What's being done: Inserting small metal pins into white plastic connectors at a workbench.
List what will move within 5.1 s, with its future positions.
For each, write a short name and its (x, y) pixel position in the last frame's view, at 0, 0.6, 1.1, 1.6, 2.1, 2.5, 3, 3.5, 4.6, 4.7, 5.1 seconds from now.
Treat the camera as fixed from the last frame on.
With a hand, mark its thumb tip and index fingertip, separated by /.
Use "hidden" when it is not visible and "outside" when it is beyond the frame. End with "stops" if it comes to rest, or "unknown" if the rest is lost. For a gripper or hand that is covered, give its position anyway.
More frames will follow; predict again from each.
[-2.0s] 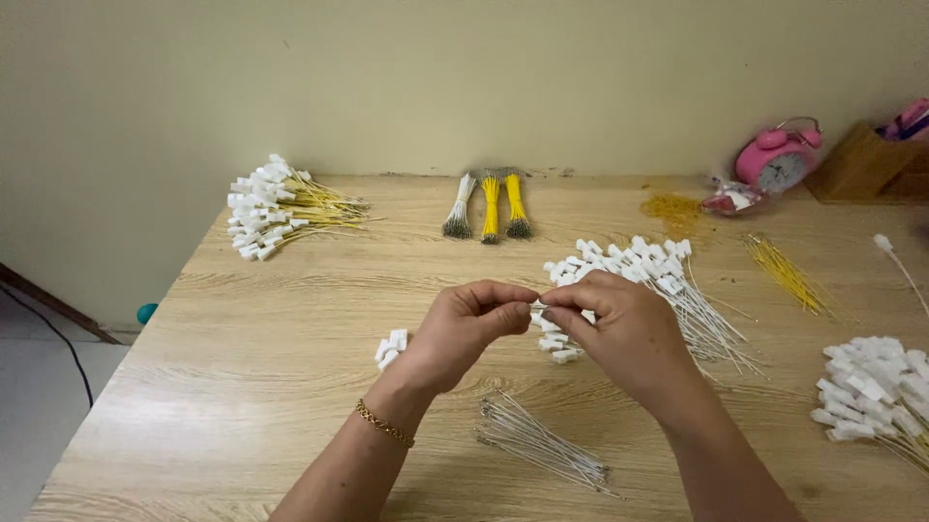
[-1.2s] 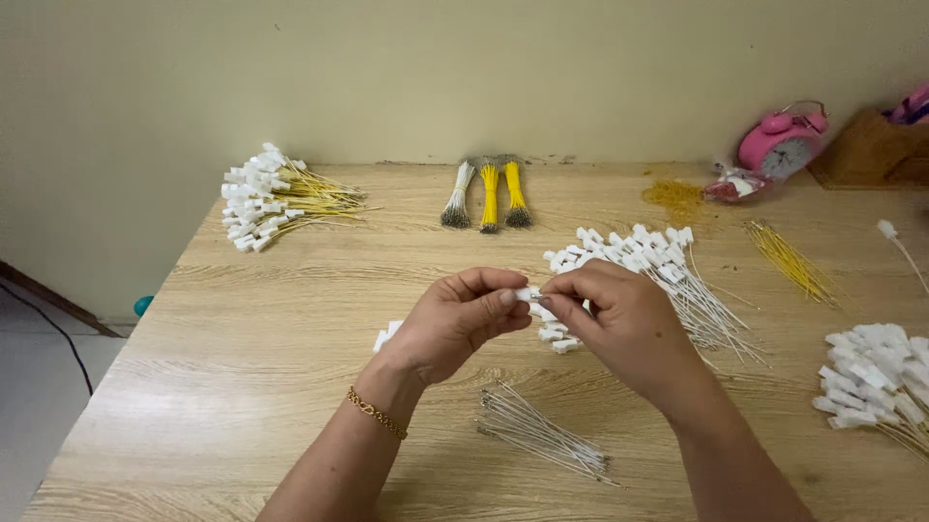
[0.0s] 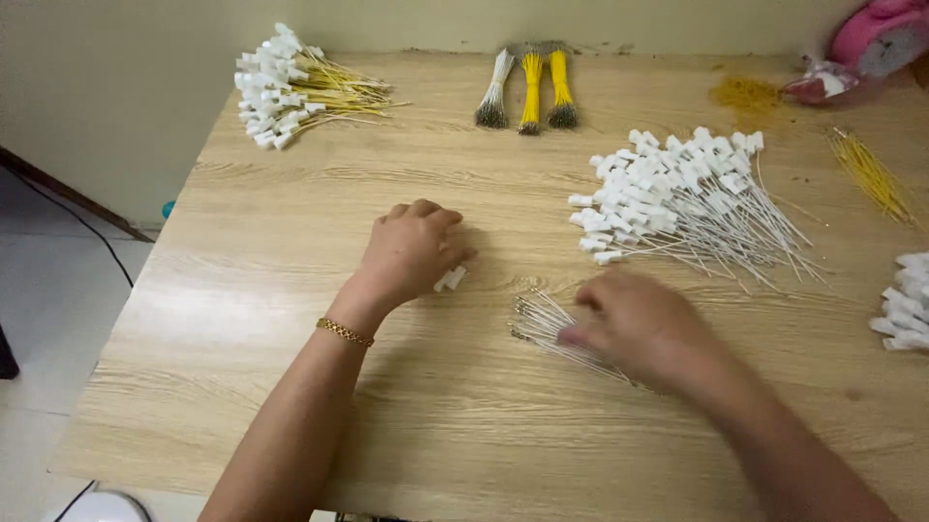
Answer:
white plastic connector: hidden (464, 262) (459, 260) (446, 248) (508, 157) (569, 179) (580, 188) (582, 189) (586, 196) (584, 197) hidden
bunch of white pin-tipped wires: (552, 310) (576, 307) (589, 242) (596, 201) (639, 185) (642, 192) (631, 195) (633, 196) (630, 207) (626, 207) (713, 194)
left hand: (468, 252)/(457, 221) (473, 280)/(470, 251) (469, 276)/(466, 254) (453, 266)/(461, 244) (507, 166)/(525, 155) (549, 169)/(567, 162) (563, 184)/(574, 169) (562, 189)/(572, 171) (565, 192)/(581, 180) (565, 190)/(583, 180) (456, 236)/(455, 211)
right hand: (573, 336)/(588, 311) (591, 331)/(596, 327) (587, 260)/(581, 255) (576, 214)/(567, 219) (612, 205)/(601, 206) (629, 212)/(627, 202) (622, 206)/(623, 205) (627, 205)/(620, 203) (620, 215)/(616, 219) (612, 216)/(610, 216) (700, 210)/(717, 208)

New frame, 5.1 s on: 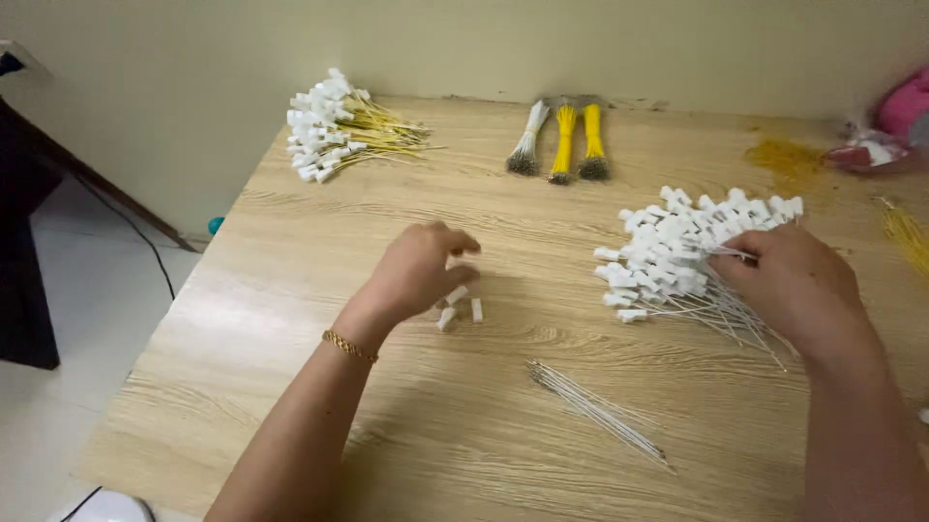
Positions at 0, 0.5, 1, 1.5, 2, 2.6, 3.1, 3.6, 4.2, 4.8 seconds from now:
white plastic connector: (476, 309) (485, 292) (603, 250) (604, 253) (602, 248) (606, 252) (607, 254) (615, 262) hidden hidden
bunch of white pin-tipped wires: (730, 252) (669, 239) (644, 258) (653, 257) (657, 256) (656, 261) (648, 262) (651, 268) (702, 226) (656, 262)
left hand: (472, 276)/(473, 251) (481, 299)/(480, 287) (597, 254)/(607, 252) (605, 254)/(614, 256) (584, 233)/(594, 230) (584, 237)/(589, 236) (588, 241)/(591, 240) (603, 258)/(601, 251) (460, 262)/(455, 269) (608, 255)/(609, 250)
right hand: (717, 267)/(735, 266) (661, 248)/(654, 242) (632, 270)/(627, 263) (635, 267)/(627, 259) (629, 269)/(635, 264) (630, 273)/(627, 265) (629, 272)/(632, 272) (636, 285)/(641, 280) (707, 246)/(700, 222) (643, 273)/(638, 267)

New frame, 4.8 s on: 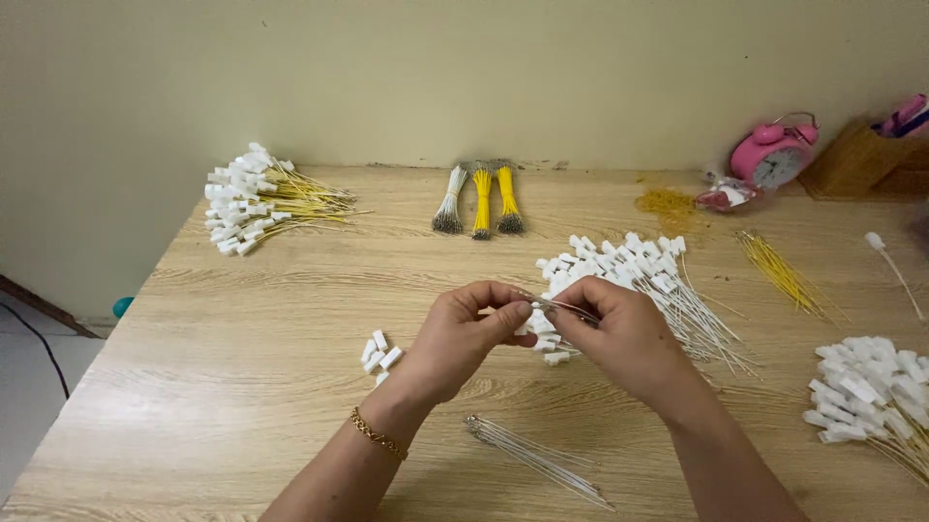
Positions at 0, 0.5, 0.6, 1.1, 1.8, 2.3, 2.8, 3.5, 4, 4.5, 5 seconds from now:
white plastic connector: (524, 325) (522, 329) (521, 325) (514, 298) (520, 305) (525, 309) hidden hidden hidden hidden hidden
bunch of white pin-tipped wires: (566, 307) (565, 303) (566, 302) (564, 302) (562, 305) (548, 312) (606, 273) (570, 300) (575, 297) (574, 299) (572, 305)
left hand: (524, 306)/(526, 301) (525, 304)/(526, 302) (522, 303)/(521, 299) (495, 282)/(503, 281) (501, 287)/(505, 294) (508, 306)/(512, 303) (390, 333)/(370, 334) (523, 291)/(527, 277) (518, 286)/(524, 268) (511, 281)/(514, 270) (520, 294)/(526, 285)
right hand: (557, 319)/(553, 314) (552, 318)/(546, 310) (552, 318)/(545, 309) (549, 317)/(545, 314) (549, 325)/(546, 322) (545, 329)/(538, 324) (609, 288)/(608, 281) (559, 313)/(552, 304) (566, 302)/(559, 295) (562, 310)/(559, 305) (564, 315)/(561, 312)

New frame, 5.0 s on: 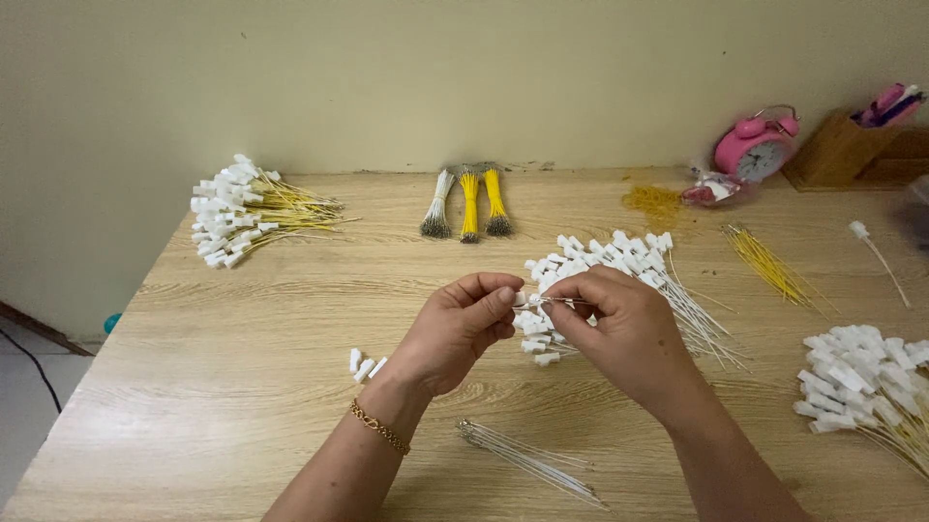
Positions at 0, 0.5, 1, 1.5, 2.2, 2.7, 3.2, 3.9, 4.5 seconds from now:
white plastic connector: hidden hidden hidden hidden (419, 294) (522, 277) (527, 280) (533, 288) hidden
bunch of white pin-tipped wires: (560, 300) (557, 306) (550, 306) (586, 290) (551, 297) (577, 296) (559, 289) (552, 295) hidden
left hand: (509, 292)/(515, 283) (509, 292)/(520, 291) (512, 292)/(517, 290) (379, 321)/(362, 301) (414, 283)/(421, 268) (505, 271)/(513, 259) (507, 276)/(513, 265) (518, 279)/(519, 271) (398, 378)/(376, 348)
right hand: (553, 311)/(549, 308) (547, 316)/(537, 313) (538, 316)/(535, 316) (593, 298)/(597, 299) (556, 310)/(551, 301) (558, 302)/(565, 301) (568, 299)/(560, 294) (555, 299)/(550, 301) (526, 395)/(541, 402)

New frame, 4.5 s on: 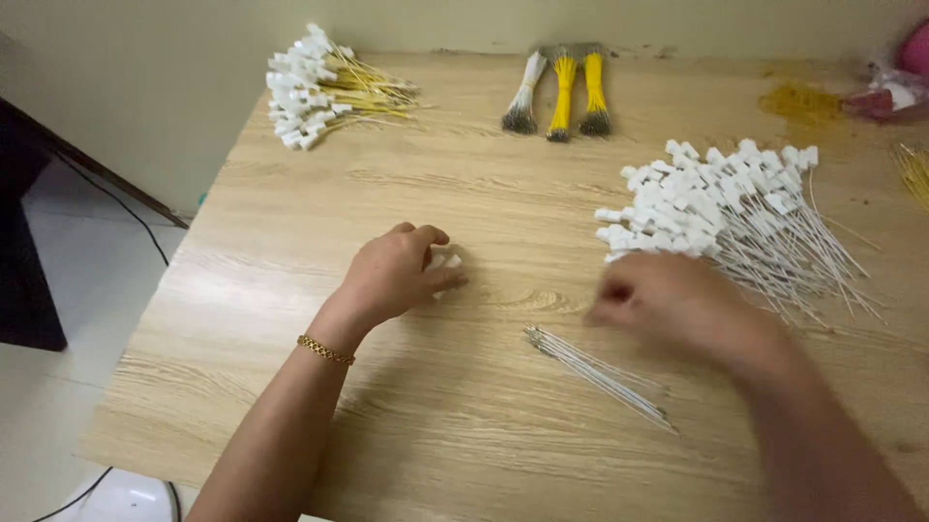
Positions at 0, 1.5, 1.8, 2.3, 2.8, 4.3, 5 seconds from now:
white plastic connector: hidden hidden (617, 224) (612, 188) (621, 197) hidden hidden
white plastic connector: hidden (450, 250) (450, 250) (450, 250) (450, 250) hidden (634, 174)
bunch of white pin-tipped wires: hidden (655, 203) (664, 208) (682, 203) (681, 197) (706, 182) (687, 189)
left hand: (459, 277)/(439, 245) (616, 191)/(616, 197) (617, 191)/(619, 201) (590, 179)/(597, 163) (598, 188)/(602, 167) (457, 244)/(466, 241) (610, 173)/(617, 154)
right hand: (593, 313)/(608, 321) (663, 224)/(655, 215) (654, 220)/(643, 214) (663, 216)/(656, 213) (663, 216)/(655, 216) (726, 202)/(701, 173) (693, 202)/(680, 199)

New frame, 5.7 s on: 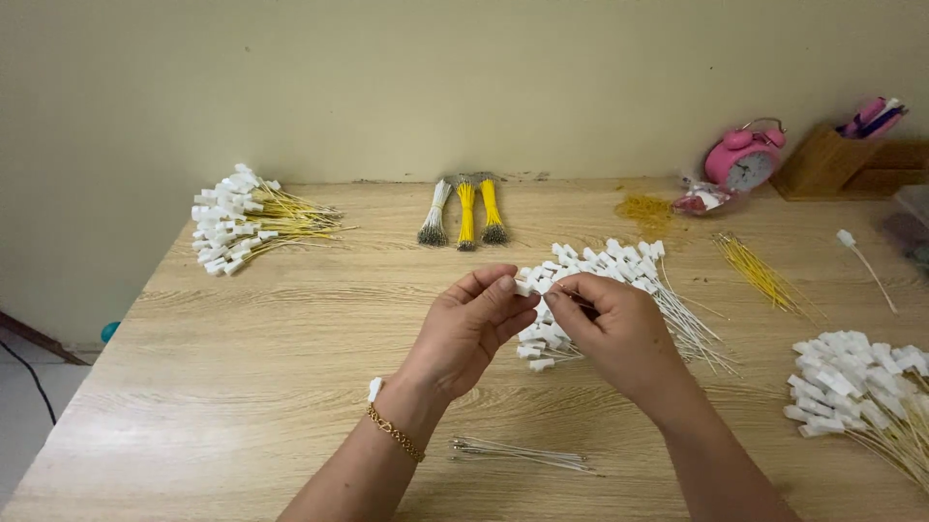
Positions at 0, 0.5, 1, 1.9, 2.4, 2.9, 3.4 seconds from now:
white plastic connector: (374, 389) (374, 389) (405, 359) (466, 301) (517, 296) (524, 303) (530, 302)
bunch of white pin-tipped wires: (565, 296) (564, 298) (552, 305) (530, 318) (557, 309) stops
left hand: (505, 280)/(511, 271) (515, 286)/(516, 282) (512, 307)/(489, 262) (450, 293)/(463, 282) (495, 287)/(501, 273) (504, 295)/(505, 282) (509, 296)/(508, 285)
right hand: (558, 298)/(546, 307) (556, 302)/(544, 312) (577, 288)/(567, 293) (538, 328)/(531, 318) (547, 313)/(550, 312) (551, 313)/(549, 318) (552, 317)/(557, 317)

